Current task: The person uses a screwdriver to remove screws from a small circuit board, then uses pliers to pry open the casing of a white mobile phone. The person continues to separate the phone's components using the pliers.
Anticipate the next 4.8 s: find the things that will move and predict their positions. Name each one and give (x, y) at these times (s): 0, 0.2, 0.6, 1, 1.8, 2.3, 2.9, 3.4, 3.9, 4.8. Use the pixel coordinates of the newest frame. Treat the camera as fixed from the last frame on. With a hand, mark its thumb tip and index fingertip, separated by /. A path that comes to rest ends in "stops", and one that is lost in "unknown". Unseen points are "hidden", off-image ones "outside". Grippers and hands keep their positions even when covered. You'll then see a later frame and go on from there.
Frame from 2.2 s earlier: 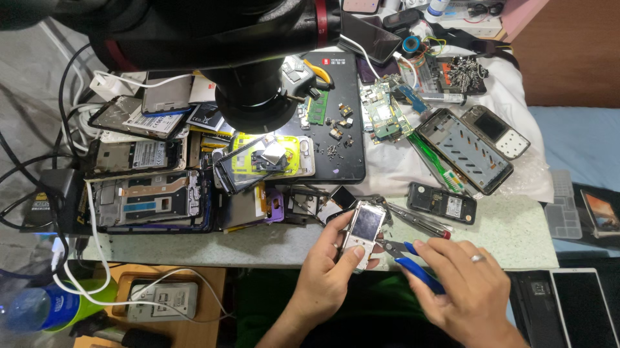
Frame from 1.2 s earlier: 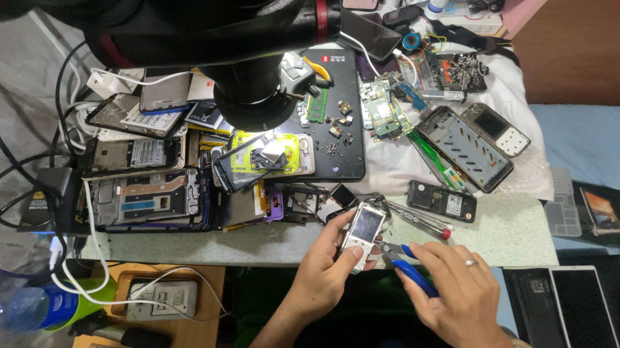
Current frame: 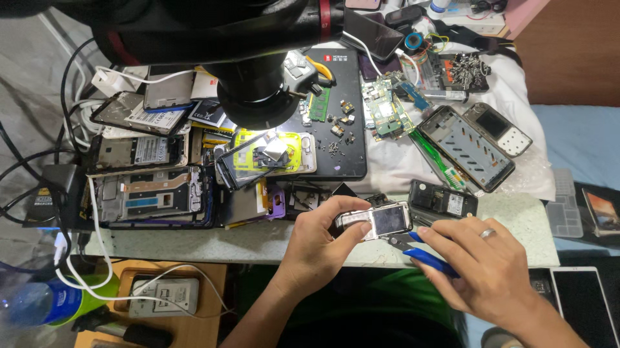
white mobile phone board with screen: (374, 222) (373, 221) (361, 225) (361, 228) (366, 224) stops
blue-handled cutting pliers: (421, 249) (419, 247) (406, 252) (405, 255) (410, 245) (408, 252) (408, 250) (408, 249) (409, 249) (409, 255)
left hand: (368, 226)/(368, 208) (366, 230)/(365, 204) (359, 239)/(356, 211) (363, 241)/(356, 217) (361, 234)/(356, 204) (369, 236)/(361, 208) (362, 235)/(358, 206) (362, 230)/(359, 209) (363, 234)/(357, 208) (364, 232)/(362, 214)
right hand: (423, 262)/(424, 228) (424, 259)/(423, 224) (401, 265)/(417, 232) (399, 266)/(417, 238) (412, 258)/(415, 226) (402, 262)/(421, 235) (408, 263)/(415, 233) (403, 260)/(418, 229) (405, 259)/(417, 234) (399, 264)/(416, 238)

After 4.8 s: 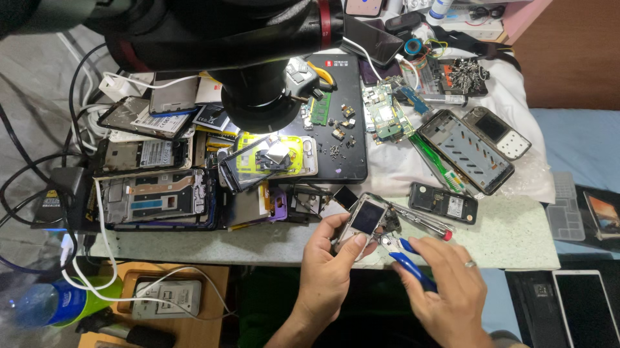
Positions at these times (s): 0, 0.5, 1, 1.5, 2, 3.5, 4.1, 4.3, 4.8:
blue-handled cutting pliers: (407, 257) (405, 253) (407, 250) (406, 253) (404, 256) (404, 256) (399, 251) (398, 244) (405, 241)
right hand: (397, 266)/(413, 240) (399, 264)/(416, 233) (406, 260)/(413, 231) (398, 266)/(416, 235) (396, 266)/(411, 238) (395, 266)/(413, 240) (393, 262)/(409, 235) (407, 255)/(408, 230) (416, 250)/(408, 225)

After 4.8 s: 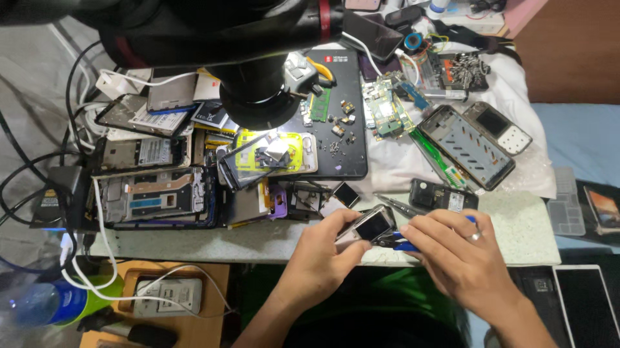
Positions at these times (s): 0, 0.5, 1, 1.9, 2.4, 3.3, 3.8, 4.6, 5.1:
white mobile phone board with screen: (365, 230) (356, 219) (354, 219) (363, 225) (359, 221) (352, 223) (356, 231) (337, 228) (326, 233)
blue-handled cutting pliers: (405, 242) (403, 247) (401, 249) (407, 240) (401, 249) (408, 251) (429, 266) (399, 236) (366, 156)
left hand: (365, 247)/(361, 226) (369, 234)/(363, 211) (366, 233)/(360, 210) (365, 242)/(366, 217) (369, 236)/(363, 214) (369, 237)/(360, 210) (376, 248)/(367, 223) (352, 236)/(349, 227) (304, 223)/(330, 210)
right hand: (417, 251)/(409, 226) (397, 261)/(413, 227) (391, 259)/(407, 231) (411, 255)/(414, 225) (398, 261)/(411, 231) (402, 262)/(413, 232) (411, 263)/(422, 245) (372, 238)/(378, 227) (348, 164)/(359, 142)

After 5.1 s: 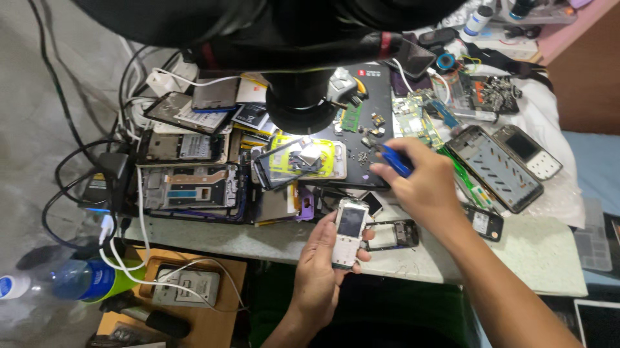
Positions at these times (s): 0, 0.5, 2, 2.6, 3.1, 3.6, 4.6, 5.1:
white mobile phone board with screen: (349, 233) (372, 233) (378, 237) (381, 242) (379, 249) (382, 247) (369, 233) (371, 243)
blue-handled cutting pliers: (394, 159) (430, 272) (424, 282) (424, 280) (424, 282) (429, 284) (421, 269) (420, 274)
left hand: (328, 221)/(353, 211) (352, 227)/(367, 208) (382, 252)/(351, 222) (389, 260)/(354, 234) (398, 269)/(368, 235) (398, 279)/(394, 231) (389, 251)/(370, 218) (392, 255)/(369, 226)
right hand: (375, 166)/(388, 146) (418, 287)/(424, 257) (416, 297)/(433, 259) (413, 292)/(432, 258) (416, 297)/(427, 265) (427, 303)/(432, 260) (412, 281)/(430, 243) (408, 280)/(420, 251)

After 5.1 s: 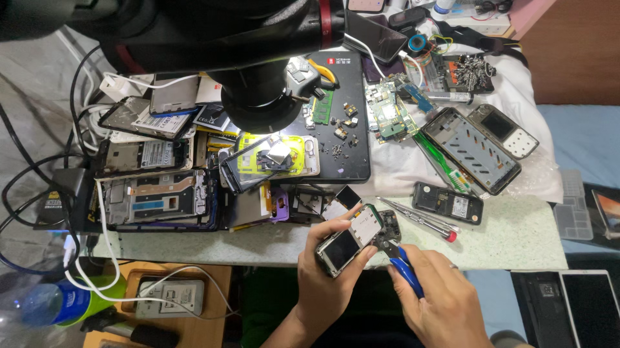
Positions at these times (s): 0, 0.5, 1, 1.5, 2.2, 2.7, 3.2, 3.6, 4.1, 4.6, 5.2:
white mobile phone board with screen: (350, 240) (350, 241) (352, 243) (348, 239) (359, 236) (374, 235) (371, 223) (360, 208) (364, 226) (365, 218) (370, 223)
blue-handled cutting pliers: (403, 266) (406, 263) (403, 265) (402, 264) (410, 269) (404, 261) (418, 226) (404, 246) (393, 259) (414, 231) (389, 266)
left hand: (373, 250)/(346, 223) (374, 250)/(344, 227) (375, 252)/(346, 229) (370, 253)/(344, 223) (376, 263)/(371, 220) (369, 221)/(384, 197) (383, 256)/(383, 224) (353, 211)/(352, 207) (347, 201)/(372, 190) (375, 244)/(369, 216) (360, 209)/(368, 213)
right hand: (391, 273)/(401, 243) (397, 273)/(415, 237) (394, 273)/(407, 241) (393, 276)/(403, 243) (406, 281)/(412, 245) (402, 272)/(406, 235) (410, 234)/(423, 206) (399, 259)/(408, 224) (385, 271)/(392, 236) (406, 238)/(417, 211) (383, 277)/(391, 244)

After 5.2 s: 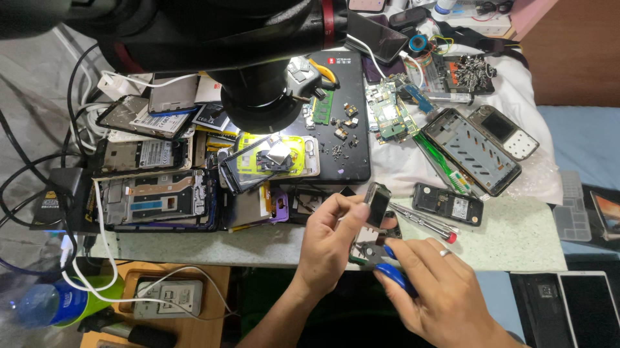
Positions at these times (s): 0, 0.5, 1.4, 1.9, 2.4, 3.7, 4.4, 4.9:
white mobile phone board with screen: (370, 222) (380, 231) (359, 226) (349, 247) (351, 229) (352, 240) (340, 235) (343, 245)
blue-handled cutting pliers: (389, 266) (414, 237) (390, 274) (383, 259) (401, 242) (380, 269) (398, 208) (382, 188)
left hand: (360, 208)/(368, 213) (380, 253)/(381, 240) (358, 207)/(355, 171) (329, 207)/(379, 185) (364, 243)/(340, 192) (334, 205)/(362, 190) (316, 230)/(350, 207) (317, 234)/(350, 223)
right hand: (383, 277)/(391, 243) (405, 242)/(414, 215) (385, 289)/(391, 255) (375, 269)/(380, 235) (392, 247)/(402, 221) (373, 281)/(375, 252) (388, 214)/(396, 192) (376, 201)/(386, 171)

